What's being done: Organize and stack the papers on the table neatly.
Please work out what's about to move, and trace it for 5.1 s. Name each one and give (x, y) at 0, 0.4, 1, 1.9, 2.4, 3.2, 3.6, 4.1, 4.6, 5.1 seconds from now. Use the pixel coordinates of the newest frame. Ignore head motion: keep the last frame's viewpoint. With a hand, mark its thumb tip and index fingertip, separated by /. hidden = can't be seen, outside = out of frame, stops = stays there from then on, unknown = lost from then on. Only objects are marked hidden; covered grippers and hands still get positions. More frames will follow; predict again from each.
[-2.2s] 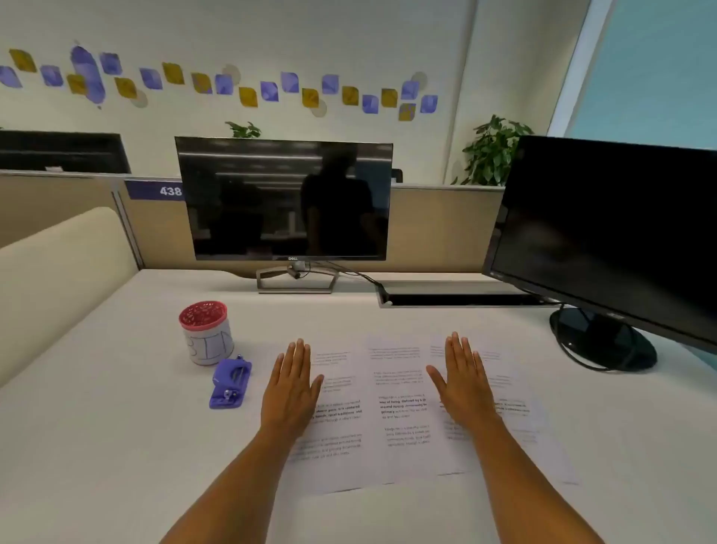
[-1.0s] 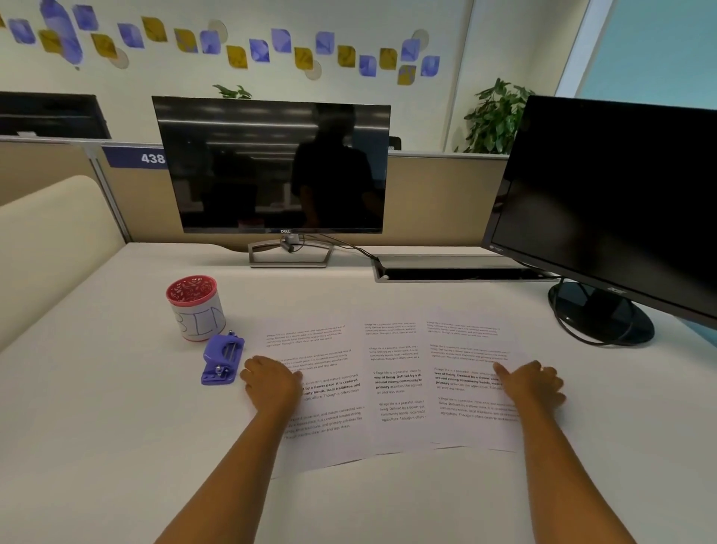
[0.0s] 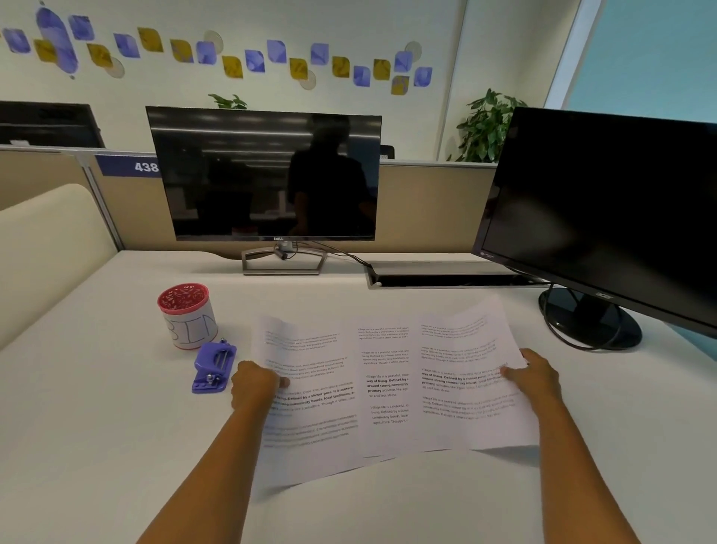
printed white paper: (388, 384) (388, 384) (388, 384) (414, 381) (440, 355) (369, 336) (356, 342) (351, 386) (358, 360) (362, 314)
printed white paper: (308, 397) (302, 385) (263, 325) hidden hidden hidden hidden hidden hidden hidden
printed white paper: (470, 376) (431, 326) (344, 304) (318, 332) (321, 332) (295, 342) hidden hidden hidden hidden
left hand: (288, 383)/(261, 378) (250, 352)/(249, 347) (273, 303)/(280, 294) (275, 318)/(272, 307) (276, 318)/(275, 309) (297, 333)/(302, 325) (307, 331)/(318, 325) (291, 338)/(304, 359) (314, 340)/(306, 324) (317, 306)/(318, 301)
right hand: (502, 369)/(513, 359) (472, 322)/(478, 310) (394, 294)/(397, 289) (428, 383)/(472, 374) (470, 336)/(476, 323) (411, 345)/(417, 336) (406, 334)/(413, 333) (392, 365)/(407, 361) (397, 347)/(406, 337) (399, 322)/(403, 312)

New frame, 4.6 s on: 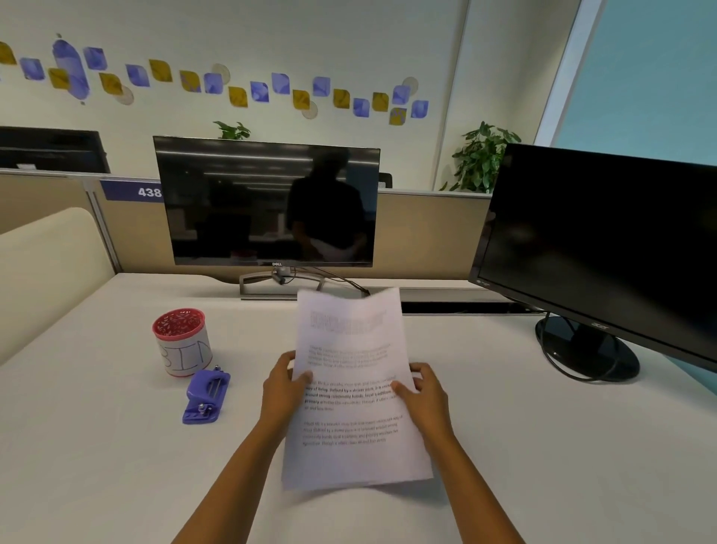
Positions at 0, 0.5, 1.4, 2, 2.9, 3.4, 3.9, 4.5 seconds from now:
printed white paper: (354, 390) (359, 344) (361, 342) (340, 302) (367, 353) (369, 357) (365, 363) (360, 362)
left hand: (310, 370)/(303, 353) (314, 336)/(315, 330) (320, 331)/(318, 320) (293, 322)/(289, 304) (299, 334)/(299, 332) (309, 341)/(306, 339) (297, 335)/(297, 335) (291, 337)/(296, 337)
right hand: (394, 377)/(403, 367) (396, 352)/(400, 342) (403, 351)/(406, 338) (403, 349)/(404, 332) (423, 350)/(427, 338) (424, 360)/(430, 352) (434, 352)/(441, 339) (449, 342)/(469, 320)

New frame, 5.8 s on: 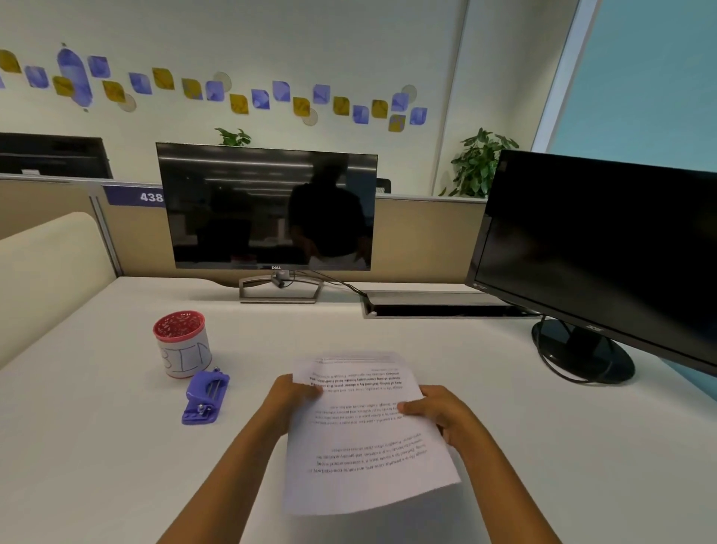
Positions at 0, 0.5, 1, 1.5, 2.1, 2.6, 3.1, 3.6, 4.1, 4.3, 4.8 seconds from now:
printed white paper: (363, 428) (365, 434) (374, 326) (366, 339) (339, 304) (375, 319) (368, 339) (361, 351) (361, 359) (353, 335) (371, 338)
left hand: (321, 396)/(321, 394) (313, 408)/(305, 405) (322, 308)/(318, 296) (318, 307)/(312, 294) (284, 305)/(283, 295) (279, 320)/(270, 304) (299, 323)/(298, 322) (290, 330)/(292, 330) (296, 334)/(299, 337) (296, 344)/(293, 346) (305, 362)/(298, 364)
right hand: (398, 412)/(393, 400) (400, 423)/(400, 411) (414, 330)/(420, 316) (416, 330)/(424, 316) (425, 353)/(431, 341) (431, 348)/(429, 327) (427, 345)/(428, 332) (429, 350)/(431, 339) (434, 334)/(447, 319) (425, 345)/(455, 340) (394, 355)/(400, 342)

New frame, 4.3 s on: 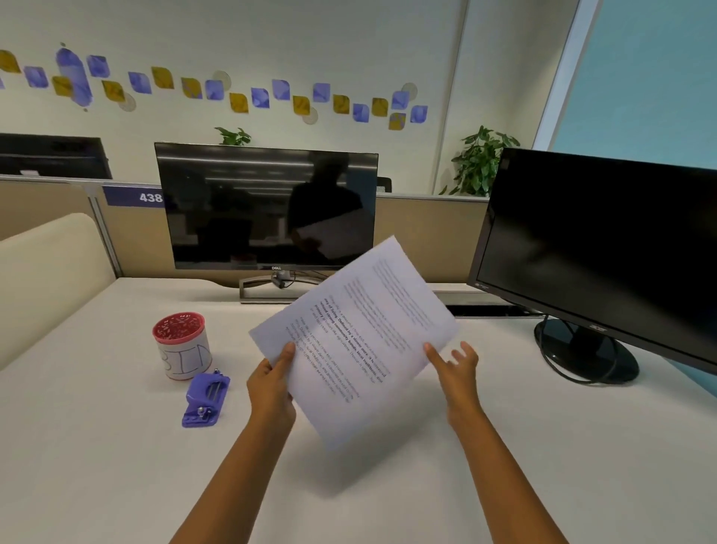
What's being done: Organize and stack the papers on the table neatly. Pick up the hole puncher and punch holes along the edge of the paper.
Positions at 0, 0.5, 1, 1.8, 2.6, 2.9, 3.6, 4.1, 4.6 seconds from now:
purple hole puncher: (206, 399) (206, 399) (206, 399) (207, 401) (263, 378) (273, 373) (288, 370) (293, 368) (292, 363)
printed white paper: (354, 337) (373, 340) (382, 358) (381, 370) (375, 375) (375, 376) (379, 380) (368, 380) (366, 384)
left hand: (297, 346)/(294, 348) (305, 364)/(299, 366) (241, 367)/(241, 356) (199, 390)/(191, 401) (259, 377)/(261, 376) (269, 371)/(274, 367) (284, 360)/(290, 365) (289, 358)/(293, 363) (292, 353)/(297, 353)
right hand: (427, 346)/(457, 341) (396, 356)/(401, 343) (409, 367)/(410, 355) (408, 379)/(410, 365) (406, 380)/(404, 365) (406, 378)/(405, 361) (410, 379)/(409, 363) (399, 378)/(399, 365) (398, 384)/(397, 369)

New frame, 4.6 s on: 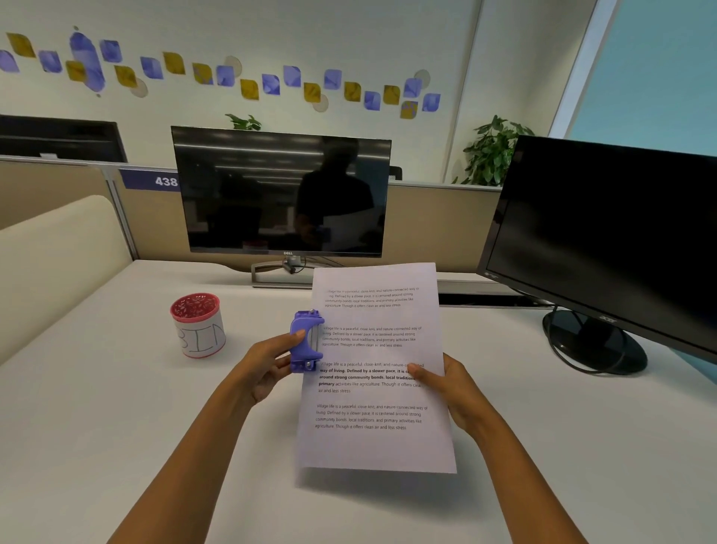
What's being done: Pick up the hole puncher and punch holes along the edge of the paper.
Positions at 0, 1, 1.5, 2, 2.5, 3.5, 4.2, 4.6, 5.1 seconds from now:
purple hole puncher: (306, 341) (310, 337) (311, 337) (314, 338) (299, 338) (249, 383) (246, 379) (248, 381) (245, 388)
printed white paper: (375, 365) (381, 361) (383, 357) (385, 357) (402, 355) (420, 366) (424, 365) (422, 365) (418, 358)
left hand: (305, 333)/(309, 334) (306, 331)/(312, 331) (308, 331)/(310, 332) (310, 332)/(312, 332) (294, 330)/(295, 333) (253, 369)/(242, 380) (236, 367)/(232, 382) (233, 369)/(225, 386) (328, 347)/(332, 354)
right hand: (407, 365)/(406, 351) (416, 356)/(415, 345) (418, 354)/(416, 343) (419, 355)/(417, 344) (434, 351)/(433, 339) (452, 364)/(450, 349) (459, 366)/(453, 348) (454, 359)/(451, 346) (447, 354)/(447, 343)

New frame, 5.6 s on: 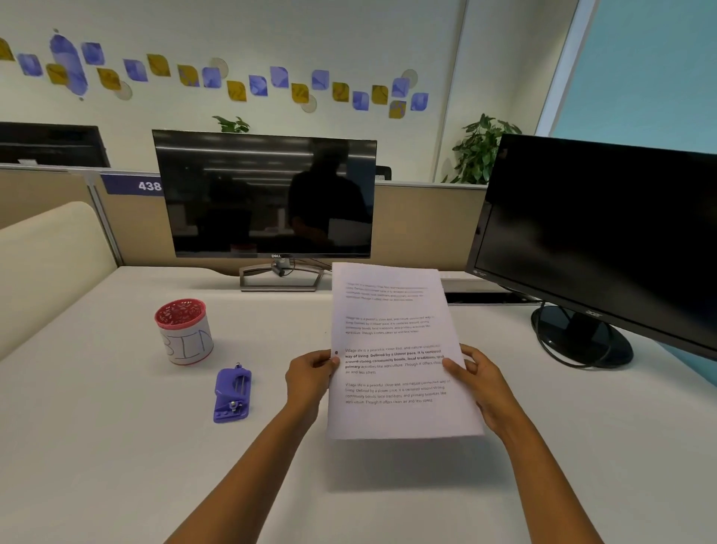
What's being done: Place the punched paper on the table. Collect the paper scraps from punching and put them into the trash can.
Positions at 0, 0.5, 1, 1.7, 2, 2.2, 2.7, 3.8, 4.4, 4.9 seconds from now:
printed white paper: (394, 351) (415, 342) (455, 336) (486, 349) stops
left hand: (335, 357)/(340, 353) (365, 365)/(367, 352) (410, 364)/(406, 349) (454, 363)/(444, 349) (458, 364)/(453, 355) (459, 370)/(452, 354) (438, 363)/(434, 354) (308, 374)/(305, 376) (305, 377)/(304, 379) (308, 375)/(309, 373)
right hand: (440, 359)/(446, 346) (473, 374)/(479, 356) (511, 366)/(514, 352) (545, 375)/(547, 365) (548, 379)/(553, 370) (548, 383)/(557, 370) (535, 380)/(539, 372) (354, 375)/(349, 370) (317, 369)/(315, 367) (328, 369)/(326, 370)

